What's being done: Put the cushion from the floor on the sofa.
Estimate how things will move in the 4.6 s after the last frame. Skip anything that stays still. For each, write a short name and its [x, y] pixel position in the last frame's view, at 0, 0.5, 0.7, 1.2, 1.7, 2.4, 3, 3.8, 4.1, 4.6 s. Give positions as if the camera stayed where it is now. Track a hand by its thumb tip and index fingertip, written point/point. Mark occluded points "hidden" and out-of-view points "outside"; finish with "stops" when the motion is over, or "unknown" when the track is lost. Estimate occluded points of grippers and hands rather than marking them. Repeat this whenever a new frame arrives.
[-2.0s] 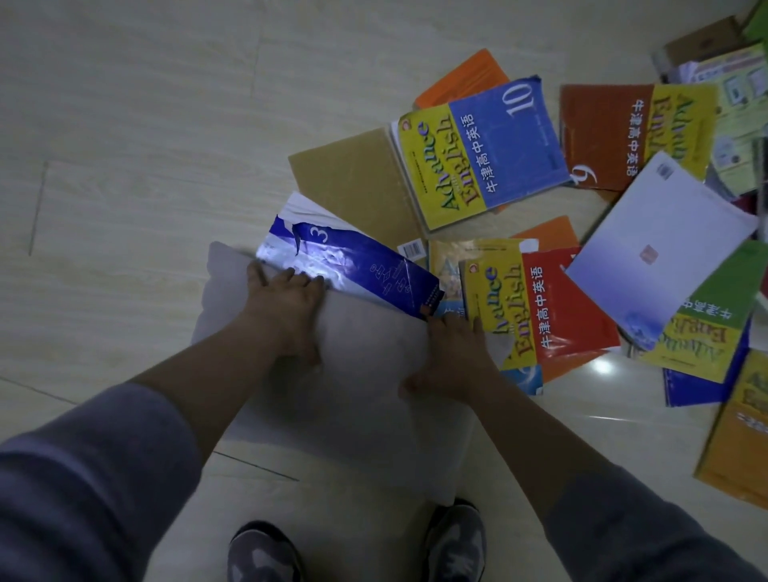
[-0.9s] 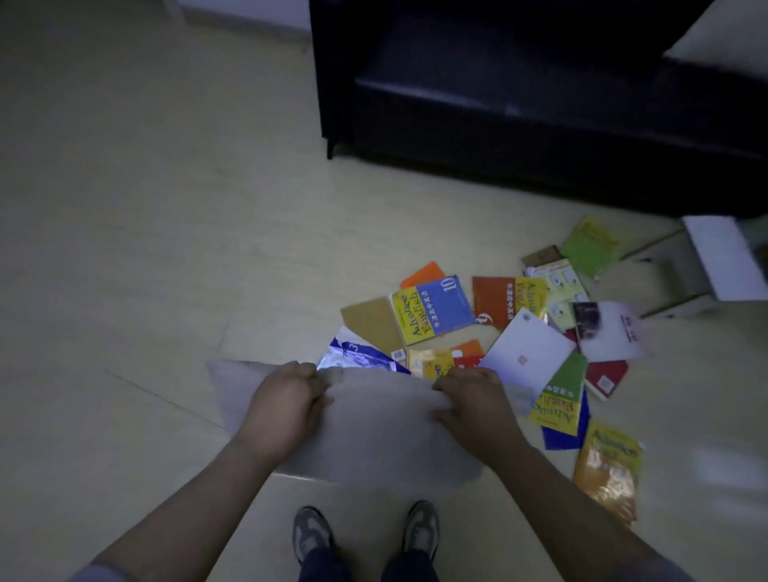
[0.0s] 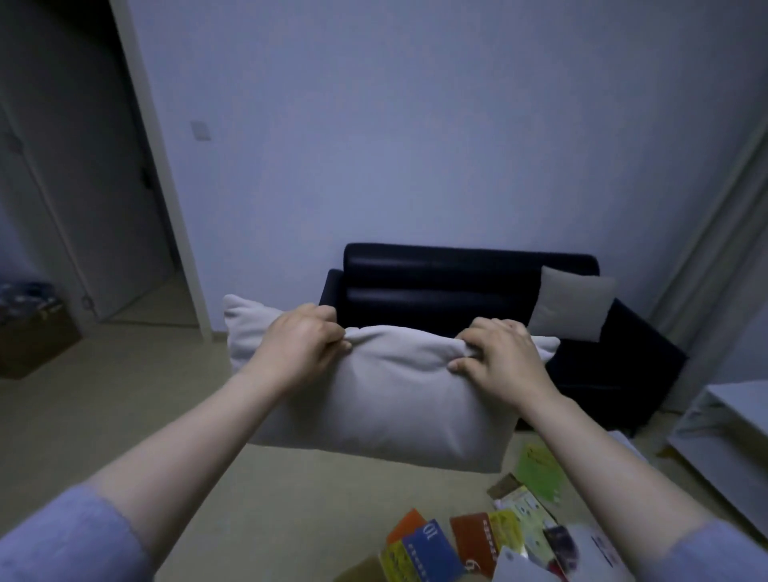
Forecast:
rectangular light gray cushion: [386, 396] [405, 316] [373, 297] [262, 264] [277, 259] [342, 236] [380, 225] [462, 232] [471, 231] [474, 228]
left hand: [348, 340]/[326, 350] [370, 250]/[350, 264] [342, 239]/[326, 251] [238, 217]/[231, 228] [260, 223]/[253, 230] [332, 204]/[331, 211] [378, 197]/[377, 203] [458, 206]/[455, 213] [467, 204]/[466, 215] [471, 204]/[466, 212]
right hand: [447, 357]/[454, 348] [464, 252]/[466, 259] [430, 238]/[432, 243] [312, 219]/[318, 224] [319, 223]/[324, 228] [378, 209]/[382, 213] [415, 203]/[419, 207] [497, 212]/[498, 216] [504, 213]/[506, 217] [504, 210]/[504, 214]

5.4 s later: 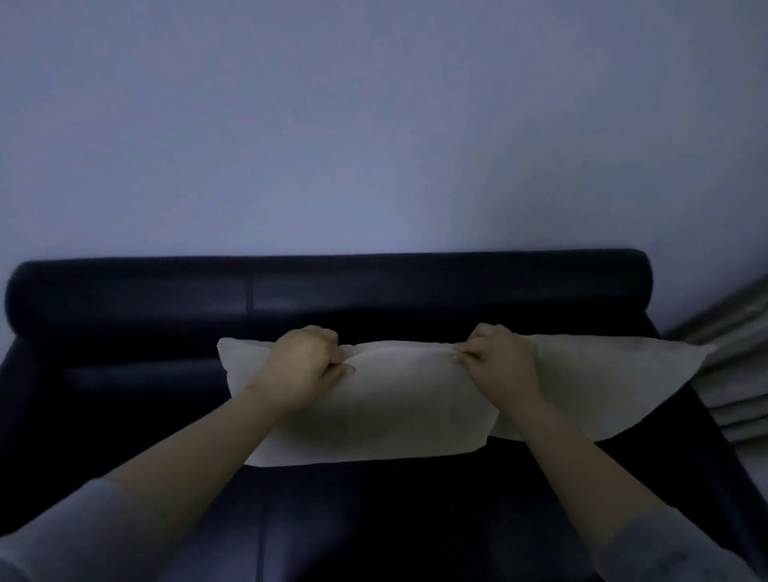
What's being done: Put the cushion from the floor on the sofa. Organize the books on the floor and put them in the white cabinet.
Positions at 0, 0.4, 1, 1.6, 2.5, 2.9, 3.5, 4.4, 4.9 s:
rectangular light gray cushion: [384, 402] [381, 413] [384, 422] [376, 403] [367, 416] stops
left hand: [352, 365]/[336, 375] [345, 391]/[332, 403] [345, 410]/[346, 412] [346, 388]/[343, 389] [342, 380]/[340, 383] [342, 399]/[342, 394] [288, 431]/[294, 411] outside outside
right hand: [454, 347]/[449, 344] [444, 370]/[440, 377] [439, 383]/[438, 386] [423, 370]/[422, 372] [416, 384]/[414, 385] [414, 395]/[413, 395] [386, 452]/[386, 452] outside unknown

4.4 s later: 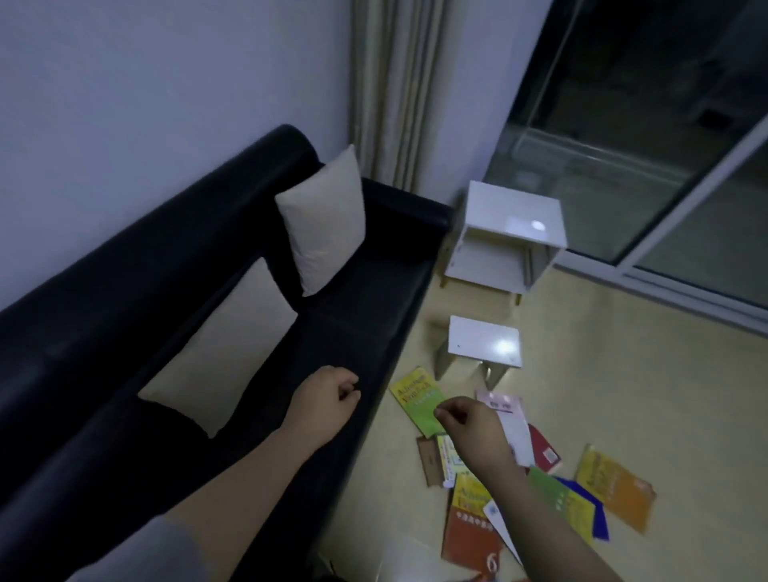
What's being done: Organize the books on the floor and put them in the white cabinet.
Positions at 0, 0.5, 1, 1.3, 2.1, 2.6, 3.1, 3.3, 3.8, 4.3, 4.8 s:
left hand: [357, 387]/[357, 374] outside outside outside outside outside outside outside outside outside outside
right hand: [437, 411]/[435, 418] outside outside outside outside outside outside outside outside outside outside

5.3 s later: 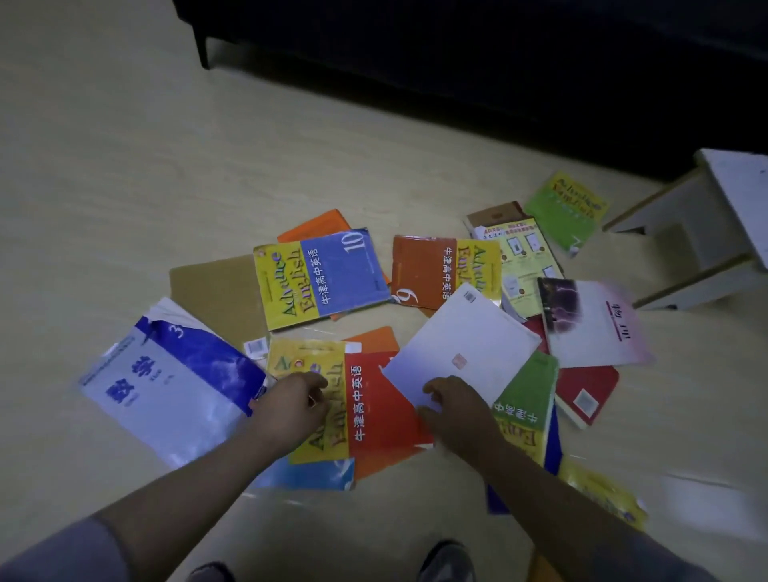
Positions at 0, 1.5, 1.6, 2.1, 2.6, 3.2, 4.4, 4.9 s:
blue and white math textbook: [174, 384] [174, 384] [171, 387] [180, 385] [168, 381] [270, 343] [351, 340] [372, 348]
white and lavender physics textbook: [462, 354] [443, 354] [421, 358] [386, 370] [383, 369] [420, 357] [409, 415] [409, 415]
left hand: [325, 393]/[327, 376] [280, 384]/[273, 389] [271, 391]/[260, 391] [269, 406]/[241, 373] [245, 374]/[243, 369] [261, 282]/[264, 263] [368, 384]/[379, 366] [438, 386]/[440, 354]
right hand: [416, 403]/[423, 385] [408, 385]/[407, 382] [384, 385]/[384, 382] [351, 404]/[351, 403] [358, 396]/[358, 393] [451, 285]/[427, 267] [455, 325]/[452, 336] [528, 347]/[524, 353]

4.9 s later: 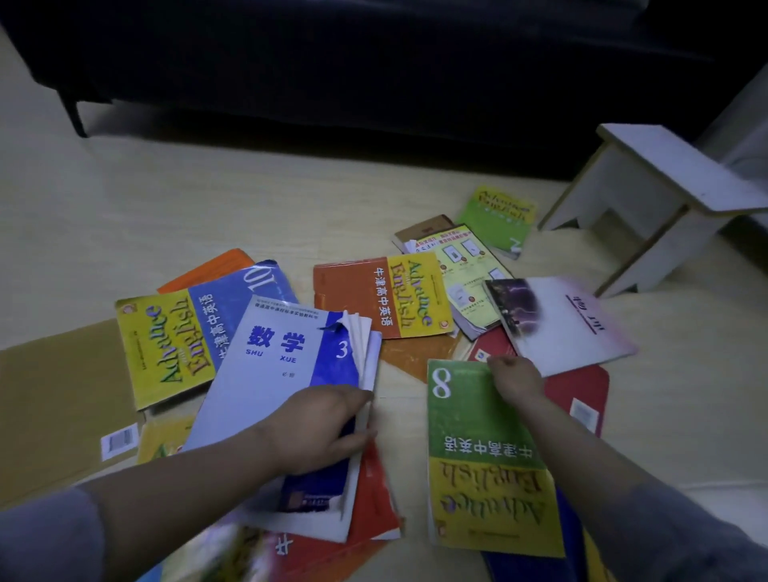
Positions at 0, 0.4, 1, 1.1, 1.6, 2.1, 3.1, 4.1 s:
blue and white math textbook: [278, 396] [305, 389] [308, 386] [305, 386] [296, 385] [292, 418] [220, 521] [221, 496]
white and lavender physics textbook: [342, 510] [342, 510] [342, 510] [342, 510] [342, 510] [342, 510] [304, 531] [305, 536]
pink physics textbook with lightning cover: [558, 324] [558, 324] [558, 311] [559, 308] [554, 308] [437, 329] [280, 408] [325, 411]
left hand: [378, 428]/[380, 386] [428, 403]/[425, 366] [428, 401]/[425, 370] [424, 402]/[422, 370] [397, 372]/[397, 351] [342, 309]/[346, 323] [218, 420]/[203, 420] [275, 384]/[279, 380]
right hand: [495, 356]/[493, 367] [538, 358]/[536, 369] [538, 339]/[543, 340] [536, 333]/[545, 334] [519, 338]/[519, 336] [464, 411]/[458, 383] [334, 485]/[337, 499] [365, 403]/[368, 394]

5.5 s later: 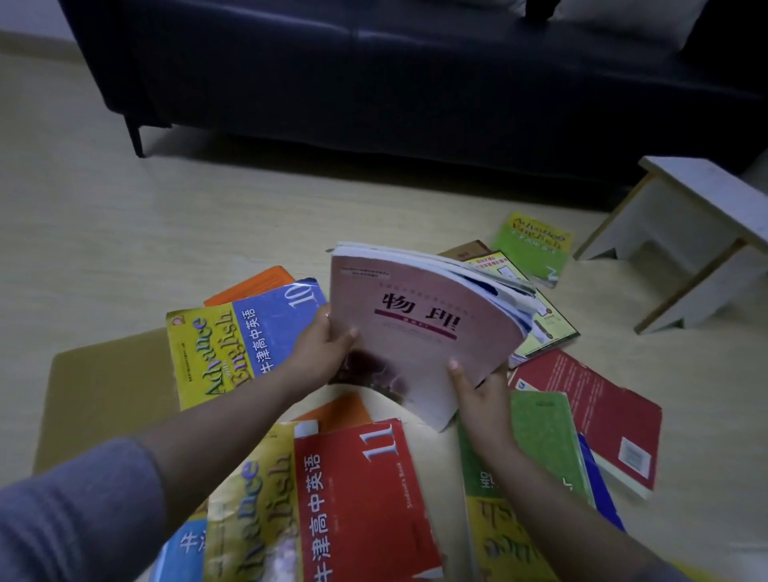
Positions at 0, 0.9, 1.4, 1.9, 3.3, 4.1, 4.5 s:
pink physics textbook with lightning cover: [414, 336] [446, 269] hidden hidden hidden hidden outside
left hand: [354, 327]/[348, 305] [342, 258]/[341, 256] unknown
right hand: [448, 362]/[477, 337] [501, 300]/[513, 293] unknown

